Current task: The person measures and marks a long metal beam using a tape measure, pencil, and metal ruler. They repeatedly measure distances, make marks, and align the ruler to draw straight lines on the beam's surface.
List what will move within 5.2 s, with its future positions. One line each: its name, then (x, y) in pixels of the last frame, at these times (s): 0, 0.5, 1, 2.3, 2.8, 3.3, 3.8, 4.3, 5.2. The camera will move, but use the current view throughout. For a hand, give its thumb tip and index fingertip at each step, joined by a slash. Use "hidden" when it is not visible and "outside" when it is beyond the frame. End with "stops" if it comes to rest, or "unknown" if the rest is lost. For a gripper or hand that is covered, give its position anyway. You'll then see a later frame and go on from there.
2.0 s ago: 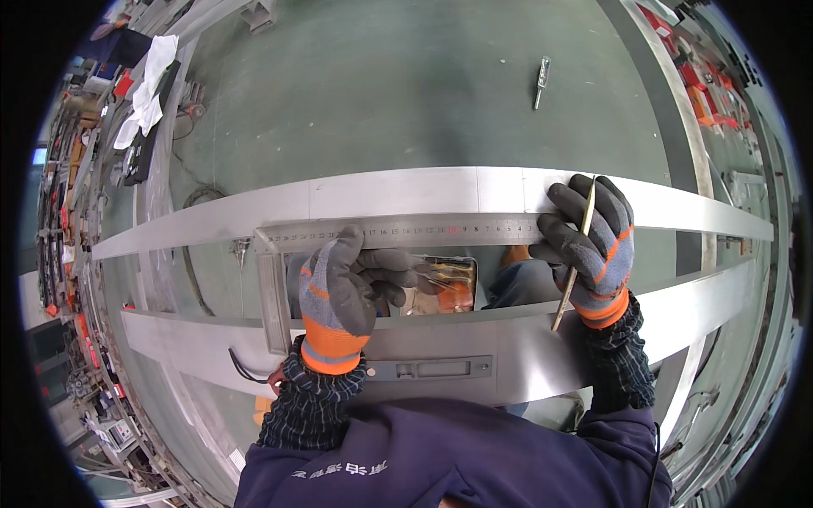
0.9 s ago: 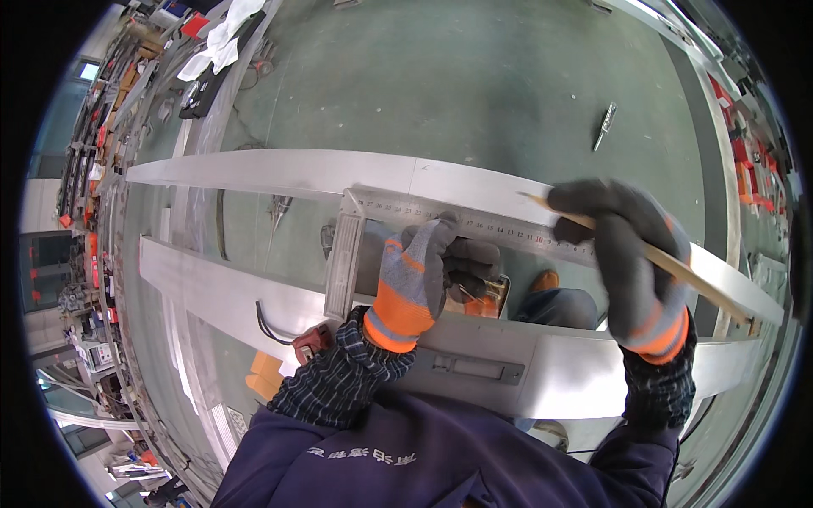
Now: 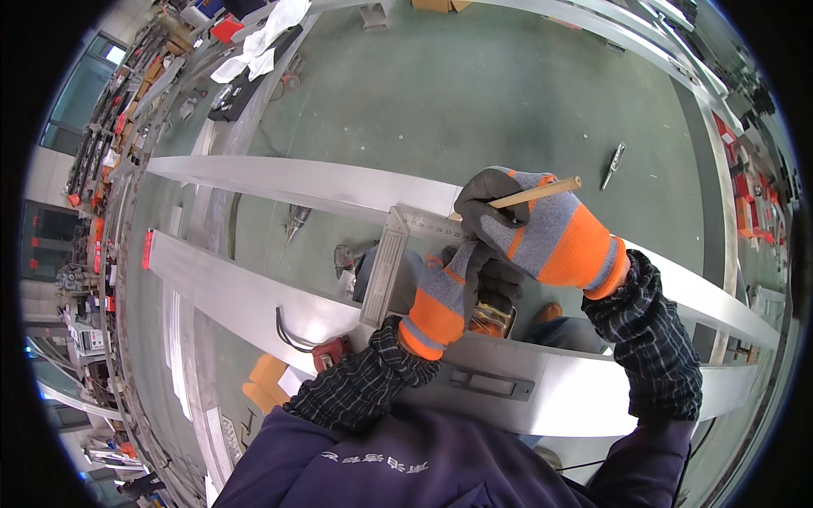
steel L-shaped square ruler: (442, 229) (491, 242) (504, 247) (502, 228) (509, 226) (510, 222) (504, 224) (514, 229) (505, 244)
wooden pencil: (518, 198) (610, 226) (665, 263) (632, 294) (629, 290) (636, 288) (638, 290) (638, 290) (629, 300)
left hand: (479, 249)/(506, 260) (474, 235)/(491, 249) (466, 230)/(487, 252) (471, 227)/(481, 260) (466, 265)/(486, 230) (442, 268)/(462, 220) (391, 260)/(439, 215) (386, 259)/(434, 222) (374, 268)/(422, 241)
right hand: (480, 221)/(472, 206) (571, 243)/(562, 228) (626, 274)/(623, 255) (613, 281)/(618, 267) (612, 275)/(619, 259) (619, 275)/(623, 259) (615, 273)/(622, 261) (618, 277)/(622, 261) (604, 288)/(616, 269)

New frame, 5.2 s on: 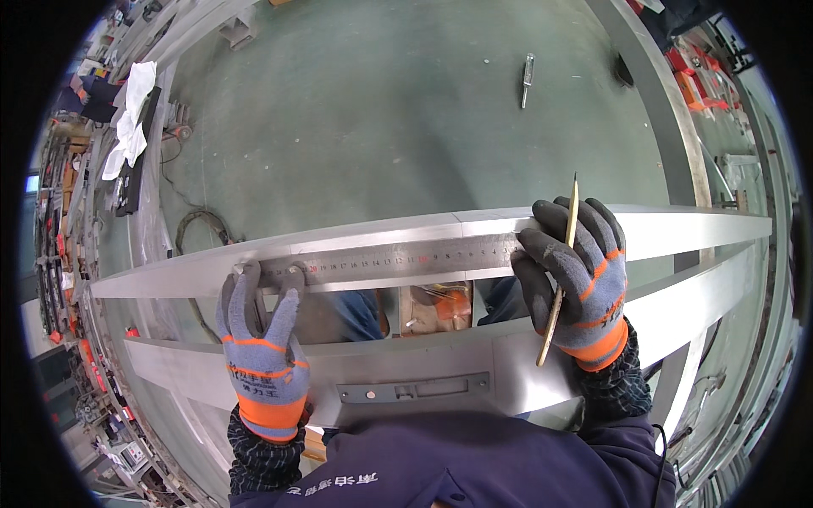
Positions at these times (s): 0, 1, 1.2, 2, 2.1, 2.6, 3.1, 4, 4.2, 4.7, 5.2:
steel L-shaped square ruler: (376, 263) (376, 264) (376, 265) (377, 265) (381, 266) (387, 261) (386, 262) (381, 262) (377, 243) (384, 231) (360, 231)
wooden pencil: (563, 269) (564, 269) (564, 270) (573, 273) (574, 273) (575, 271) (575, 271) (592, 271) (579, 241) (613, 216) (359, 150)
left hand: (271, 331)/(298, 290) (273, 328)/(297, 294) (274, 327)/(297, 294) (281, 329)/(310, 281) (281, 330)/(310, 282) (285, 325)/(312, 283) (288, 329)/(311, 281) (281, 326)/(304, 289) (277, 317)/(299, 270) (280, 311)/(299, 258) (288, 308)/(305, 252)
right hand: (528, 261)/(531, 240) (523, 265)/(528, 244) (522, 265)/(529, 248) (549, 250)/(542, 238) (551, 249)/(544, 236) (539, 254)/(539, 243) (544, 253)/(539, 241) (558, 258)/(557, 221) (565, 236)/(555, 195) (565, 207)/(547, 155) (340, 205)/(330, 191)

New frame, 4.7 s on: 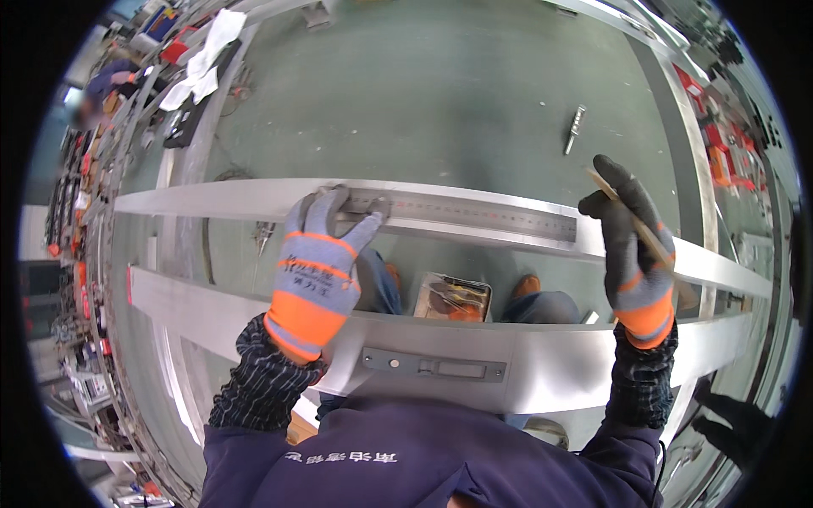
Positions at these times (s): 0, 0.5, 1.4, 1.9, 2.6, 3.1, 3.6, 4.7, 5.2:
steel L-shaped square ruler: (451, 211) (432, 205) (444, 208) (446, 208) (434, 253) (447, 243) stops
wooden pencil: (635, 222) (460, 136) (480, 138) (635, 190) (600, 266) (596, 273) (592, 267) (601, 268) (595, 272)
left hand: (335, 259)/(372, 214) (343, 258)/(379, 210) (343, 254)/(379, 210) (330, 254)/(366, 212) (328, 295)/(361, 247) (322, 284)/(352, 231) (323, 280)/(356, 229) (330, 285)/(363, 231) (324, 288)/(356, 236)
right hand: (603, 211)/(595, 173) (434, 173)/(423, 163) (453, 175)/(454, 158) (600, 209)/(588, 195) (562, 290)/(584, 234) (564, 277)/(577, 243) stops

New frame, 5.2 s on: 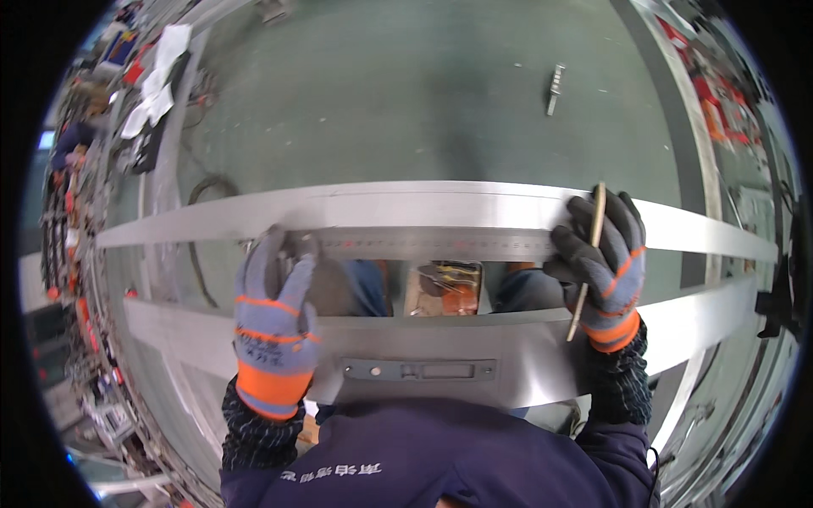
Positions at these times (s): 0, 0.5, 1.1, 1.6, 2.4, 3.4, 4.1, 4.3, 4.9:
steel L-shaped square ruler: (409, 243) (406, 244) (409, 238) (396, 237) (407, 237) (430, 206) (413, 214) (411, 215) (419, 213)
wooden pencil: (589, 263) (588, 257) (498, 234) (429, 205) (589, 207) (632, 220) (583, 199) (575, 196) (636, 200)
left hand: (292, 308)/(314, 251) (289, 306)/(314, 251) (302, 304)/(323, 248) (310, 307)/(325, 254) (296, 301)/(314, 243) (302, 268)/(320, 220) (302, 277)/(320, 227) stops
right hand: (550, 264)/(563, 234) (544, 270)/(557, 234) (454, 239)/(419, 216) (382, 235)/(371, 203) (535, 232)/(524, 208) (592, 225)/(575, 207) (542, 215)/(529, 202) (538, 212)/(522, 200) (599, 215)/(587, 204)

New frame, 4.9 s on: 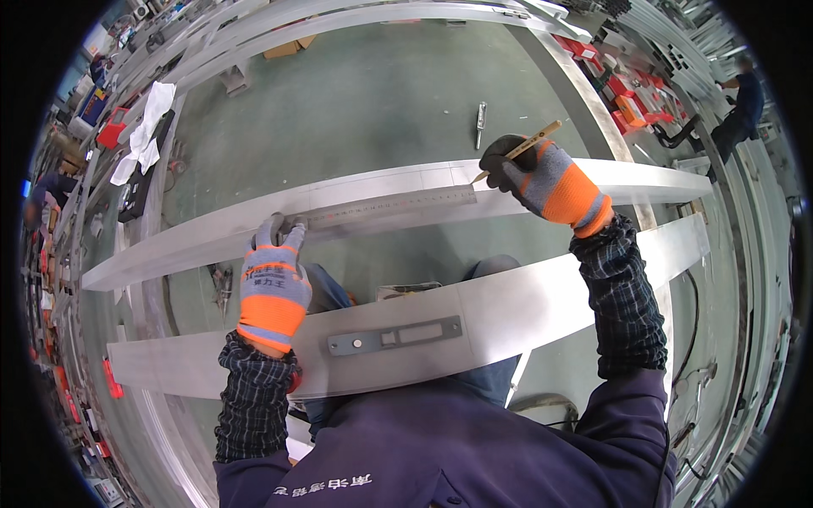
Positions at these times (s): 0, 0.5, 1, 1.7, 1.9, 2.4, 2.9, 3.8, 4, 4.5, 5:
steel L-shaped square ruler: (375, 206) (382, 279) (371, 292) (359, 305) (366, 307) (358, 309) (310, 311) (176, 338) (168, 338) (168, 324) (168, 309)
wooden pencil: (518, 150) (559, 226) (517, 264) (506, 267) (507, 265) (520, 260) (524, 254) (537, 267) (506, 266) (495, 267) (469, 232)
left hand: (286, 266)/(300, 225) (300, 321)/(297, 276) (293, 345)/(275, 307) (292, 346)/(285, 306) (301, 340)/(285, 302) (312, 339)/(295, 300) (260, 354)/(238, 326) (208, 394)/(201, 387) (202, 387)/(187, 381) (191, 356)/(172, 347) (189, 362)/(171, 351)
right hand: (494, 167)/(487, 167) (537, 226)/(525, 230) (487, 259)/(480, 254) (488, 259)/(482, 252) (488, 258)/(483, 252) (501, 253)/(497, 245) (510, 248)/(505, 241) (511, 257)/(504, 252) (483, 263)/(480, 250) (475, 261)/(473, 253) (449, 247)/(459, 242)

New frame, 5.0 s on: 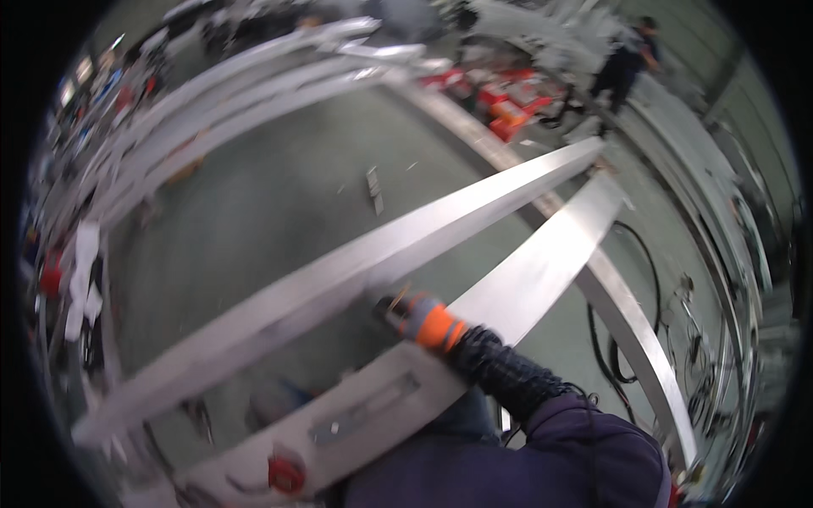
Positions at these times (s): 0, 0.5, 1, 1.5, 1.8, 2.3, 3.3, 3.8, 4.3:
steel L-shaped square ruler: (159, 451) (168, 471) (165, 471) (167, 467) (170, 471) stops
wooden pencil: (396, 298) (410, 305) (408, 306) (424, 301) (415, 301) (413, 299) (413, 298) stops
right hand: (383, 319)/(392, 311) (391, 316)/(393, 313) (390, 316)/(393, 313) (405, 311)/(405, 308) stops

